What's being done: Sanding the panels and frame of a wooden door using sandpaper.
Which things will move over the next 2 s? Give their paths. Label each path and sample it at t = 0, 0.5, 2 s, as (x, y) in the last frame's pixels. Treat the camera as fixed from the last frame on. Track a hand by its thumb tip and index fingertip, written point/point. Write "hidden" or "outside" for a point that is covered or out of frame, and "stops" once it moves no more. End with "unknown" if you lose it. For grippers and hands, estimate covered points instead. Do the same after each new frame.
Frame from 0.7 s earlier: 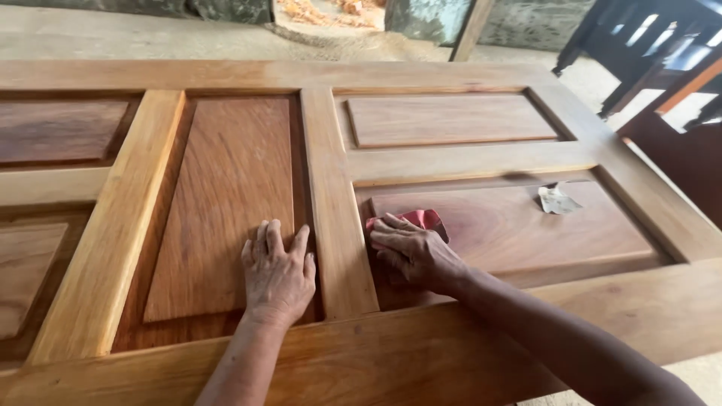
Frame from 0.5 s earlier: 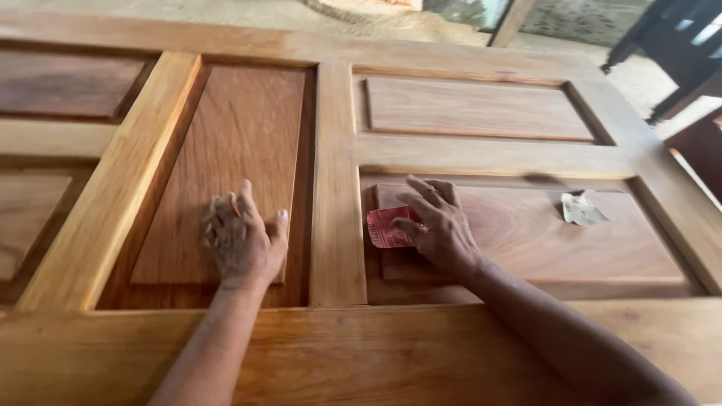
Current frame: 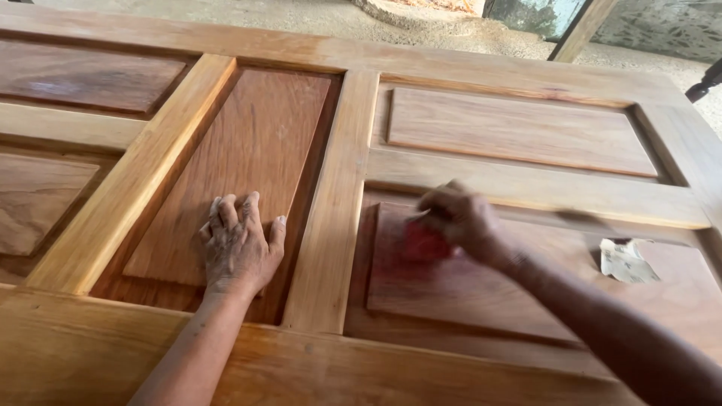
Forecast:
red sandpaper piece: (426, 240) (393, 203) (373, 203)
right hand: (422, 222)/(421, 210) (382, 184)/(397, 184) (369, 180)/(380, 181)

